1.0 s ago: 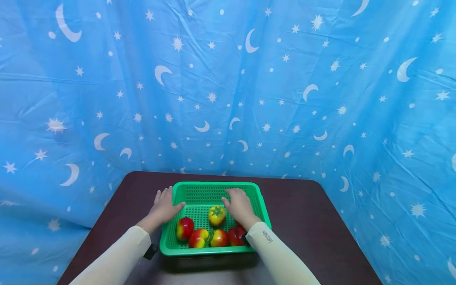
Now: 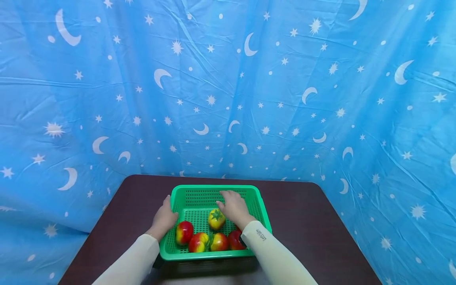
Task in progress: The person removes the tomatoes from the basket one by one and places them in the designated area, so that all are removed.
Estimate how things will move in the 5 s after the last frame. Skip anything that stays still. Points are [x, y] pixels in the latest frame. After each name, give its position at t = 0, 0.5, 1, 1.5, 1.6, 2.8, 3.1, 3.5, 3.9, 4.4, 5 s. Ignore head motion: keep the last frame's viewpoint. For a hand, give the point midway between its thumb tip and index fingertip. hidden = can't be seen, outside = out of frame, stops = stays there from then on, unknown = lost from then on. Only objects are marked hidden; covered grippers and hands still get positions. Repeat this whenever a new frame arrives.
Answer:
red and yellow tomato: [240, 226] [240, 226] [240, 226] hidden hidden [238, 216] [238, 213] [243, 197] [258, 185] [272, 195] [275, 205]
right hand: [213, 197] [220, 192] [229, 204] [229, 216] [230, 221] [231, 217] [231, 214] [235, 198] [252, 185] [267, 194] [270, 203]

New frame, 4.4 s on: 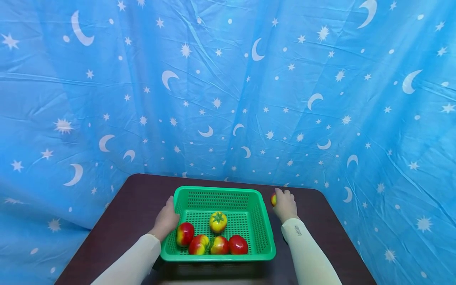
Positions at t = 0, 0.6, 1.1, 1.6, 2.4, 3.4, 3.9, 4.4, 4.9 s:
red and yellow tomato: [275, 199] [277, 209] [275, 211] [272, 214] [271, 214] [273, 214] stops
right hand: [269, 198] [272, 208] [268, 211] [266, 214] [266, 212] [266, 206] [263, 186] [246, 181] [229, 184]

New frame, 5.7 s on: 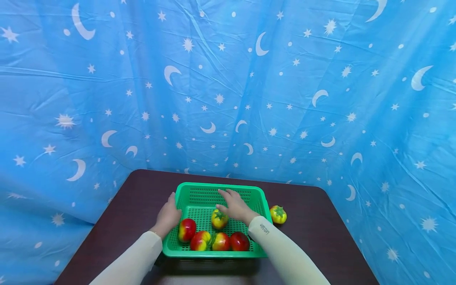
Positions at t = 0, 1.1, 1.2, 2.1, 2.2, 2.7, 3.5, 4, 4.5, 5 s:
red and yellow tomato: [219, 219] [217, 220] [217, 220] [226, 204] [228, 202] [233, 195] [253, 182] [269, 185] [280, 191] [288, 195]
right hand: [212, 199] [207, 219] [208, 220] [218, 203] [219, 202] [225, 194] [244, 181] [261, 183] [273, 188] [282, 194]

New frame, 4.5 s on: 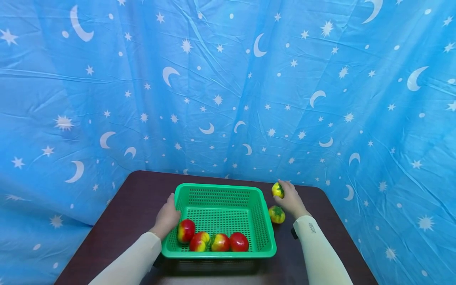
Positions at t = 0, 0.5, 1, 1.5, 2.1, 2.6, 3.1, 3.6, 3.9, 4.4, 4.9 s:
red and yellow tomato: [279, 191] [287, 195] [292, 202] [289, 206] [289, 211] [288, 215] [289, 215] stops
right hand: [272, 189] [280, 194] [286, 200] [284, 204] [284, 210] [282, 213] [284, 213] [285, 214] [285, 213] [286, 209] [273, 187]

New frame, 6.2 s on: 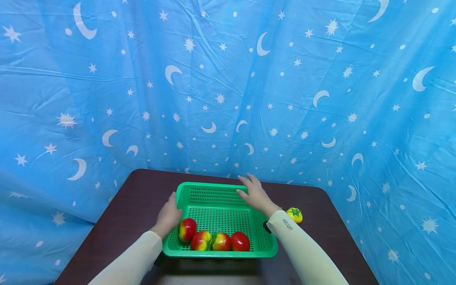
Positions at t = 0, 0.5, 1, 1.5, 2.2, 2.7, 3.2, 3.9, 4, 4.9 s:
right hand: [232, 184] [219, 189] [206, 197] [194, 212] [186, 227] [184, 225] [179, 227] [178, 230] [178, 231] [184, 232]

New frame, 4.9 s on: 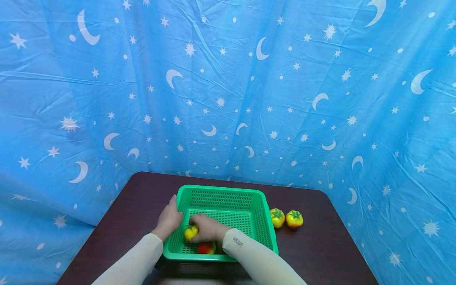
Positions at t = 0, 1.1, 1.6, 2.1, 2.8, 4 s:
red and yellow tomato: [191, 233] [208, 212] [222, 207] [237, 202] [249, 198] [274, 205]
right hand: [184, 235] [201, 212] [215, 205] [230, 200] [243, 196] [268, 202]

